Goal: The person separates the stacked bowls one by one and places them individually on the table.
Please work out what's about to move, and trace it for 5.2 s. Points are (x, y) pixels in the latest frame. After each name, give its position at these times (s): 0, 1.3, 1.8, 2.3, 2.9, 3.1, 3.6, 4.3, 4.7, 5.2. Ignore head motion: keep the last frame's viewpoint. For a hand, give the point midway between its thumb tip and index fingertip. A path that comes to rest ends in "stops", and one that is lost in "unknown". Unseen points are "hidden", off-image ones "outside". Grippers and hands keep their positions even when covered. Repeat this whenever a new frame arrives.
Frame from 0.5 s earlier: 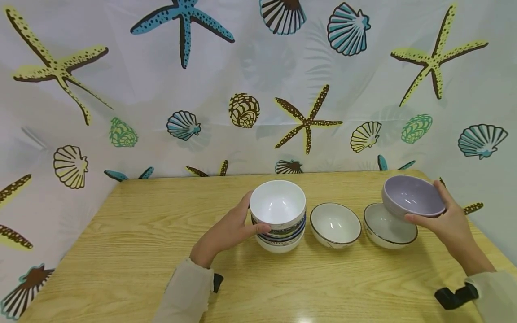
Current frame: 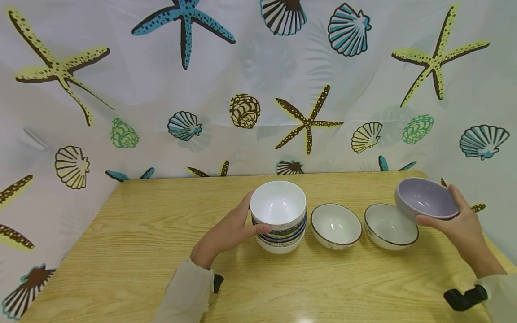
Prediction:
purple bowl: (427, 201) (442, 212) (441, 217) (441, 219) (442, 222) stops
right hand: (403, 195) (418, 205) (417, 210) (416, 212) (417, 215) (417, 217) (418, 217) (424, 209) (409, 195) (380, 190)

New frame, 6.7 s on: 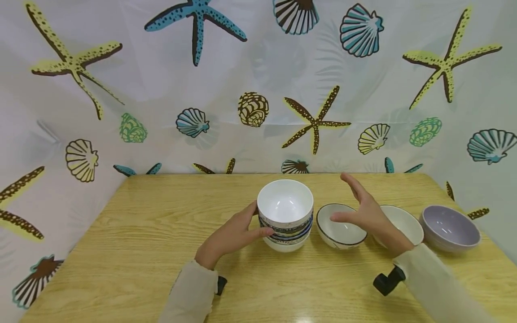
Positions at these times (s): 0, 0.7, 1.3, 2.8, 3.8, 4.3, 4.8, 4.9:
white bowl: (285, 203) (285, 203) (285, 204) (289, 198) (295, 210) (298, 228) (297, 245) (296, 248)
right hand: (314, 190) (288, 194) (278, 195) (279, 194) (285, 203) (291, 220) (289, 236) (288, 239)

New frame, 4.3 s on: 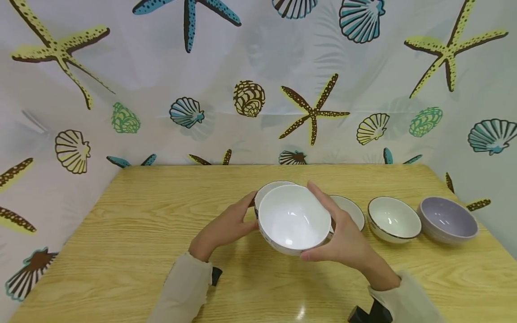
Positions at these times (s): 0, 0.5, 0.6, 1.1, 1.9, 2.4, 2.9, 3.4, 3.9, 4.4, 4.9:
white bowl: (294, 219) (293, 236) (292, 240) (285, 265) (284, 281) stops
right hand: (287, 212) (285, 228) (284, 231) (278, 252) (276, 264) (277, 263) (277, 264) (278, 264) (286, 252) (291, 231) (283, 207)

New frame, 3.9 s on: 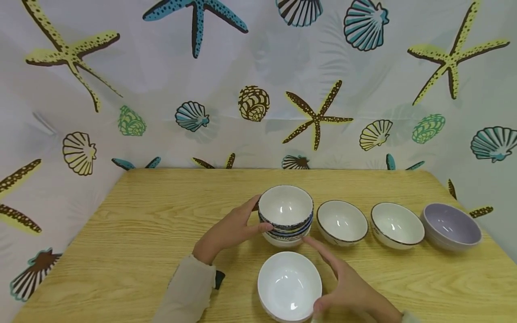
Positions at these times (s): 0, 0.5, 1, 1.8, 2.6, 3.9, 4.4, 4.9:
cream bowl with blue speckled rim: (286, 206) (286, 206) (286, 206) (284, 205) (286, 204) (289, 201) (303, 199) (327, 211)
right hand: (289, 257) (295, 236) (287, 211) (277, 201) (275, 201) (280, 195) (293, 192) (315, 204)

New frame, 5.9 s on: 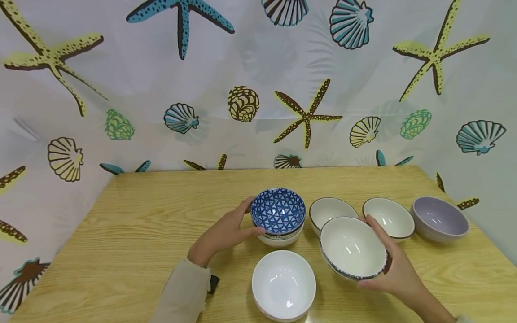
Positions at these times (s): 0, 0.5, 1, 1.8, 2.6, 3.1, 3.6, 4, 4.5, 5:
cream bowl with blue speckled rim: (353, 249) (354, 263) (352, 272) stops
right hand: (339, 238) (339, 250) (337, 258) (337, 260) (339, 251) (340, 240) (324, 219) (302, 203) (286, 197) (273, 204)

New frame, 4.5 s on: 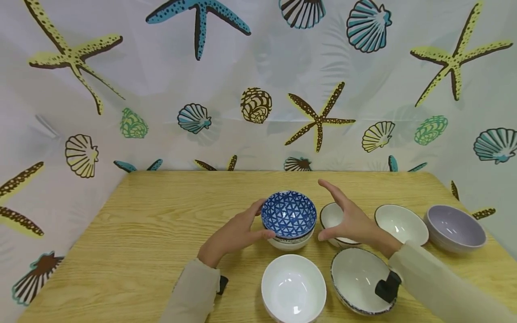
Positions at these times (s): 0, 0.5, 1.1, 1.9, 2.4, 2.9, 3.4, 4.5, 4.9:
blue triangle-patterned bowl: (288, 214) (288, 214) (288, 215) (288, 214) (291, 211) (302, 203) (325, 208) (411, 247) (430, 261)
right hand: (297, 200) (284, 207) (277, 209) (278, 207) (280, 204) (292, 197) (312, 201) (392, 238) (409, 249)

